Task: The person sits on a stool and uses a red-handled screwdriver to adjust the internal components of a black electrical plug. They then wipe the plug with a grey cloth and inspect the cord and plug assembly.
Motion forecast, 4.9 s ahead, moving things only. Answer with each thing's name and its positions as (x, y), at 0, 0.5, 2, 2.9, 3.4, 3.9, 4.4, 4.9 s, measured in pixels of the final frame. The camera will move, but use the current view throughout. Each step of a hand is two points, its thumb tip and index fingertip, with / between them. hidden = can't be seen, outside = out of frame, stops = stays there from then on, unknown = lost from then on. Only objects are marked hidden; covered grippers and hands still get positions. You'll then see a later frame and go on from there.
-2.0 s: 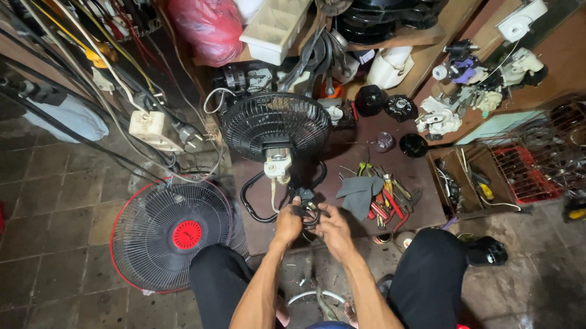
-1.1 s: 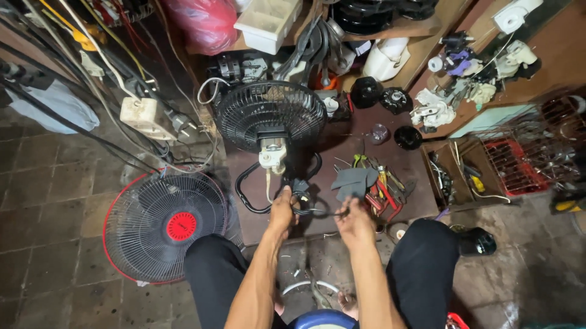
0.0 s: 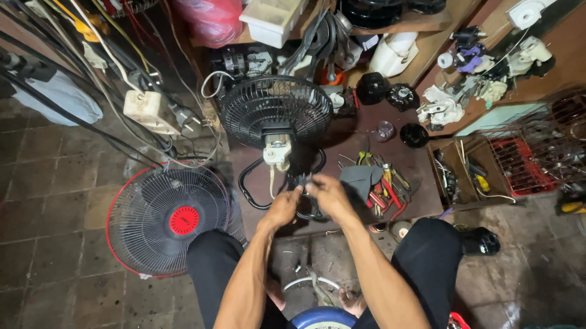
left hand: (299, 189)/(298, 208) (297, 181)/(295, 200) (291, 187)/(305, 199) (290, 193)/(298, 202) (285, 190)/(296, 201) (302, 204)/(292, 202) (313, 208)/(303, 199) (309, 210)/(304, 204)
right hand: (306, 185)/(312, 177) (333, 183)/(341, 183) (302, 195)/(313, 184) (300, 204)/(300, 196) (311, 202)/(307, 203) (311, 219)/(316, 213) (319, 229)/(321, 226) (319, 205)/(321, 194)

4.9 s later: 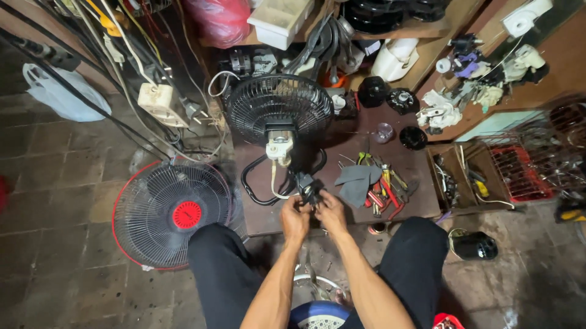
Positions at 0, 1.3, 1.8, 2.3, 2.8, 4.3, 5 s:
grey cloth: (358, 183) (358, 183) (358, 183) (358, 183) (351, 199) hidden (364, 263)
left hand: (308, 205)/(303, 200) (304, 217)/(298, 203) (291, 223)/(291, 222) (331, 300)/(330, 287) (316, 258)/(309, 235) (352, 292)/(350, 270) (346, 265)/(327, 239)
right hand: (318, 202)/(320, 191) (315, 204)/(320, 193) (311, 232)/(309, 225) (348, 223)/(349, 217) (358, 210)/(354, 206) (342, 243)/(333, 273) (410, 234)/(352, 208)

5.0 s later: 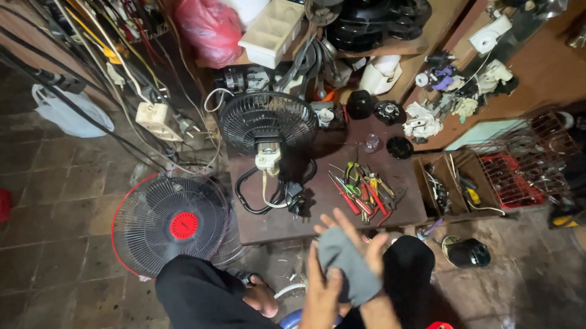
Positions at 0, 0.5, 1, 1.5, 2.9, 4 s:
grey cloth: (346, 265) (340, 263) (298, 249) (346, 214) (323, 160) (241, 255)
left hand: (330, 268)/(314, 245) (331, 264)/(336, 266) (302, 257)/(311, 254) (276, 224)/(274, 217) (262, 232)/(263, 228) (234, 247)/(239, 245)
right hand: (385, 236)/(334, 214) (387, 303)/(346, 219) (301, 278)/(294, 253) (353, 203)/(354, 202) (301, 155)/(302, 155) (273, 183)/(285, 183)

